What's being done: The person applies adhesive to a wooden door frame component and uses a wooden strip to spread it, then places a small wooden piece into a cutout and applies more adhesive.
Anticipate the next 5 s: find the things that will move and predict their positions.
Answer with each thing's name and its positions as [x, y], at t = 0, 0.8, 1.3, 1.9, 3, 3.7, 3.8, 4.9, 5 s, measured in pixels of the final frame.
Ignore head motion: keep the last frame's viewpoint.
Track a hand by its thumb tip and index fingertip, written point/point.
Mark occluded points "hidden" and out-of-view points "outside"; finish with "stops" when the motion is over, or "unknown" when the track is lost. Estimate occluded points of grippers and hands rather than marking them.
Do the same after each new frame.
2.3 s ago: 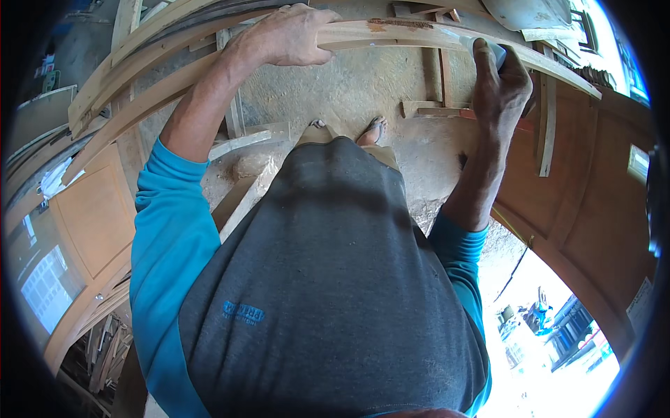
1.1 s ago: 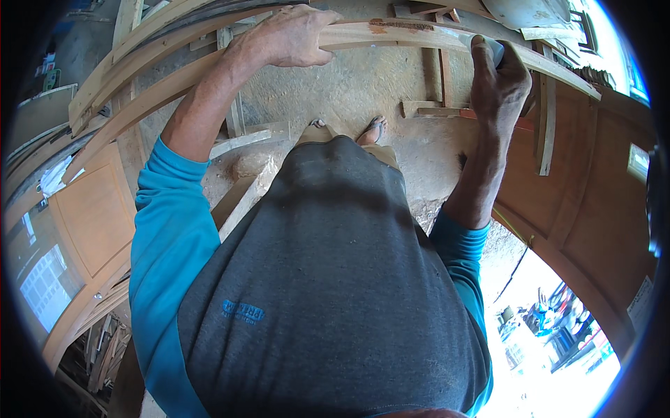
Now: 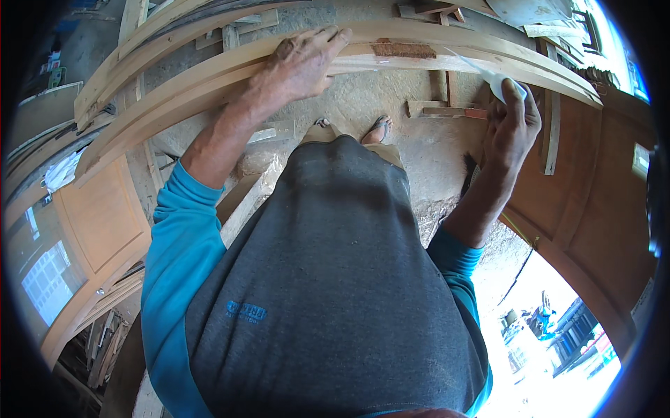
long wooden door frame beam: [396, 44] [394, 64] stops
small white glue bottle: [505, 88] [475, 112] [434, 114] [424, 110] [455, 104] [476, 111] [485, 116] [580, 219] [596, 235]
left hand: [322, 70]/[345, 30] [322, 88]/[352, 57] [325, 90]/[354, 56] [328, 90]/[356, 56] [334, 101]/[355, 58] [340, 107]/[357, 60] [343, 111]/[359, 62] [418, 178]/[432, 154] [420, 184]/[434, 162]
right hand: [507, 82]/[498, 76] [475, 105]/[467, 106] [423, 106]/[429, 112] [413, 103]/[419, 108] [447, 94]/[450, 101] [483, 111]/[470, 107] [494, 120]/[482, 108] [575, 234]/[579, 212] [588, 247]/[594, 229]

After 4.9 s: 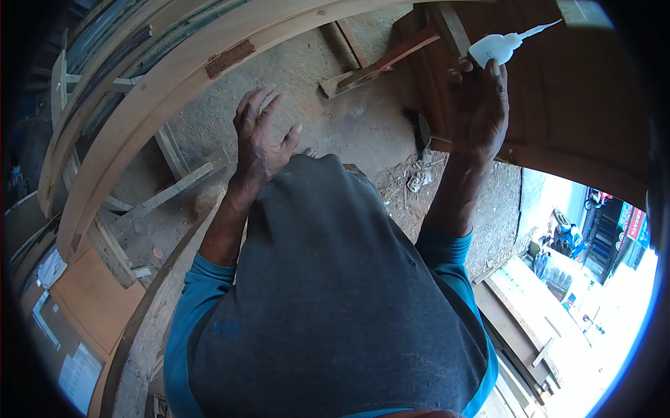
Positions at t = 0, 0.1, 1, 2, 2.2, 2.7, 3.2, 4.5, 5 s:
small white glue bottle: [494, 49] [532, 55] hidden [335, 75] [333, 60] [311, 53] [352, 29] [361, 8] [416, 30]
left hand: [292, 126]/[282, 94] [300, 132]/[293, 101] [292, 113]/[282, 84] [198, 116]/[169, 84] [216, 125]/[204, 101] [246, 114]/[237, 101] [287, 94]/[271, 90] [254, 94]/[247, 79] [328, 24]/outside
right hand: [501, 70]/[489, 46] [533, 75]/[525, 54] unknown

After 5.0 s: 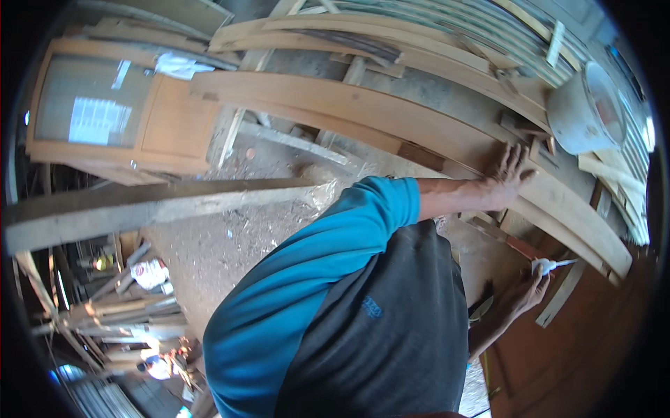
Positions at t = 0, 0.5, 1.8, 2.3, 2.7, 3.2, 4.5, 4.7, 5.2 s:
small white glue bottle: [543, 266] [546, 255] [565, 242] [561, 230] [555, 224] [554, 273] [555, 307] [557, 300] [563, 301]
left hand: [507, 196]/[533, 170] [515, 197]/[540, 174] [446, 193]/[482, 152] [482, 189]/[509, 175] [467, 182]/[497, 167] [459, 184]/[494, 159] [453, 200]/[490, 157] [453, 199]/[491, 153] [491, 201]/[499, 163]
right hand: [542, 266]/[543, 260] [544, 255]/[546, 251] [562, 243]/[563, 237] [557, 228]/[560, 227] [552, 222]/[553, 220] [549, 272]/[551, 268] [560, 310]/[556, 304] [562, 303]/[557, 299] [565, 308]/[562, 299]

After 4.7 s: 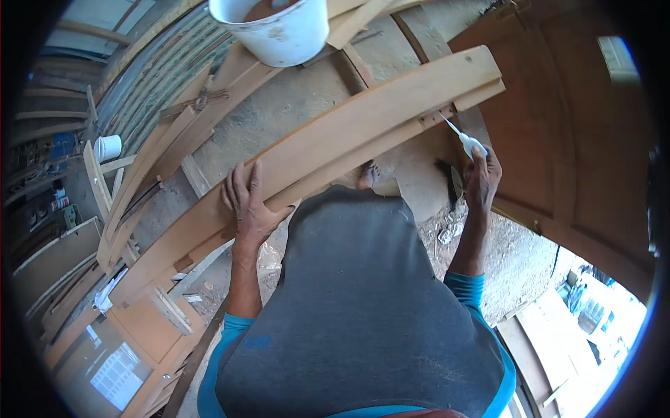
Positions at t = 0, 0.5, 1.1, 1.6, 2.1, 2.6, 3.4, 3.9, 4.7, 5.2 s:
small white glue bottle: [471, 146] [479, 138] [464, 126] [464, 117] [465, 71] stops
thin flat wooden strip: [361, 18] [361, 18] [361, 18] [361, 18] outside [427, 40] [217, 258] [195, 324] [188, 184] [287, 137]
metal putty knife: [205, 90] [205, 90] [205, 90] [205, 90] [205, 90] [205, 90] [191, 97] [183, 102] [208, 77] [300, 111]
left hand: [288, 209]/[259, 159] [303, 181]/[269, 158] [205, 135]/[180, 125] [342, 81]/[340, 75] [353, 37]/[351, 33] [354, 114]/[366, 99] [315, 274]/[274, 266] [284, 333]/[280, 329] [259, 258]/[266, 252] [272, 251]/[270, 238]
right hand: [477, 146]/[470, 146] [488, 141]/[477, 137] [477, 126]/[464, 126] [463, 124]/[462, 114] [460, 74]/[461, 70] [469, 81]/[478, 77] [309, 258]/[300, 246] [198, 114]/[187, 93] [207, 118]/[202, 107] [312, 177]/[332, 120]

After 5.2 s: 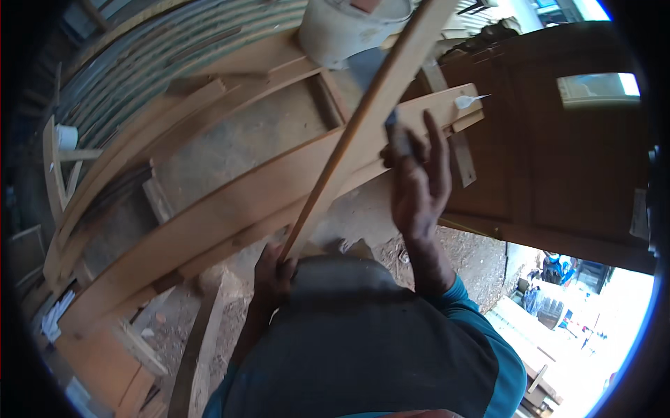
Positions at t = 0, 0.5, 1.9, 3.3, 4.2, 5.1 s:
thin flat wooden strip: [361, 125] [438, 300] [464, 327] [473, 335] [478, 335] [463, 313]
metal putty knife: [383, 104] [455, 239] [444, 293] [463, 314] [468, 311] [420, 304]
left hand: [291, 258]/[290, 244] [421, 266]/[413, 263] [450, 295]/[452, 306] [423, 319]/[424, 313] [431, 318]/[428, 314] [424, 313]/[421, 310]
right hand: [407, 158]/[423, 116] [441, 273]/[444, 264] [444, 317]/[450, 312] [460, 319]/[456, 319] [466, 319]/[461, 317] [432, 320]/[431, 318]

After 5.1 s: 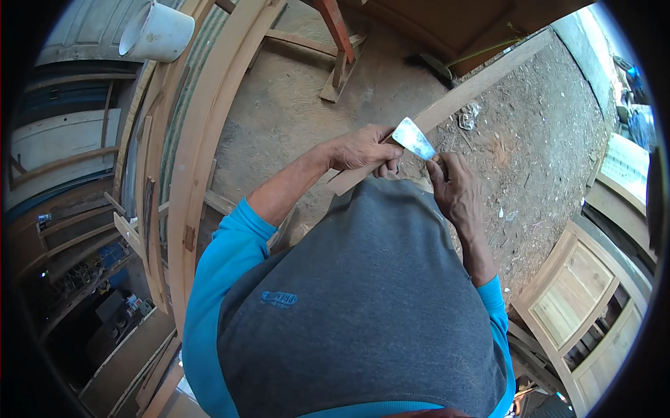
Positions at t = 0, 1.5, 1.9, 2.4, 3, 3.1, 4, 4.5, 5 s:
thin flat wooden strip: [434, 115] [383, 98] [378, 61] [164, 194] [184, 14] outside outside outside outside
metal putty knife: [422, 146] [460, 62] [421, 62] [365, 69] [317, 72] [338, 68] [407, 29] outside [312, 47]
long narrow wooden slat: [140, 188] [140, 188] [140, 188] [140, 188] [140, 188] [140, 188] [140, 188] [140, 188] [83, 190]
left hand: [403, 151]/[411, 151] [375, 168]/[378, 169] [376, 162]/[372, 153] [210, 200]/[220, 191] [214, 43]/[211, 43] [224, 24]/[219, 25] outside [152, 157]/[140, 155] [136, 187]/[128, 172]
right hand: [434, 158]/[444, 158] [463, 81]/[466, 84] [426, 82]/[427, 73] [375, 92]/[376, 85] [316, 92]/[325, 91] [332, 87]/[341, 88] [412, 22]/[413, 26] outside [310, 71]/[312, 67]

